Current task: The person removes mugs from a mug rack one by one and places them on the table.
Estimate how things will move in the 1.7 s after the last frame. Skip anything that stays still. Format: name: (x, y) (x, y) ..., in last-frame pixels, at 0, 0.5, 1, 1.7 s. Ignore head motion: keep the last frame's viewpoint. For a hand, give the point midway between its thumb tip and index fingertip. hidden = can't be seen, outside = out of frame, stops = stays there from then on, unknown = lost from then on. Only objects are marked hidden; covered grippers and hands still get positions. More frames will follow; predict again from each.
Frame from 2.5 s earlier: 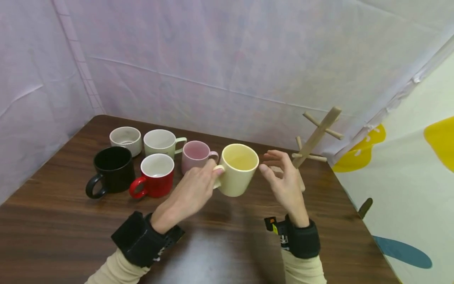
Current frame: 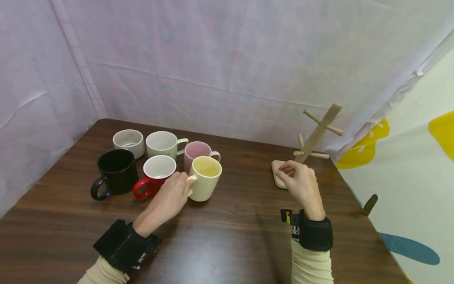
left hand: (191, 184) (189, 187) (184, 193) (184, 195)

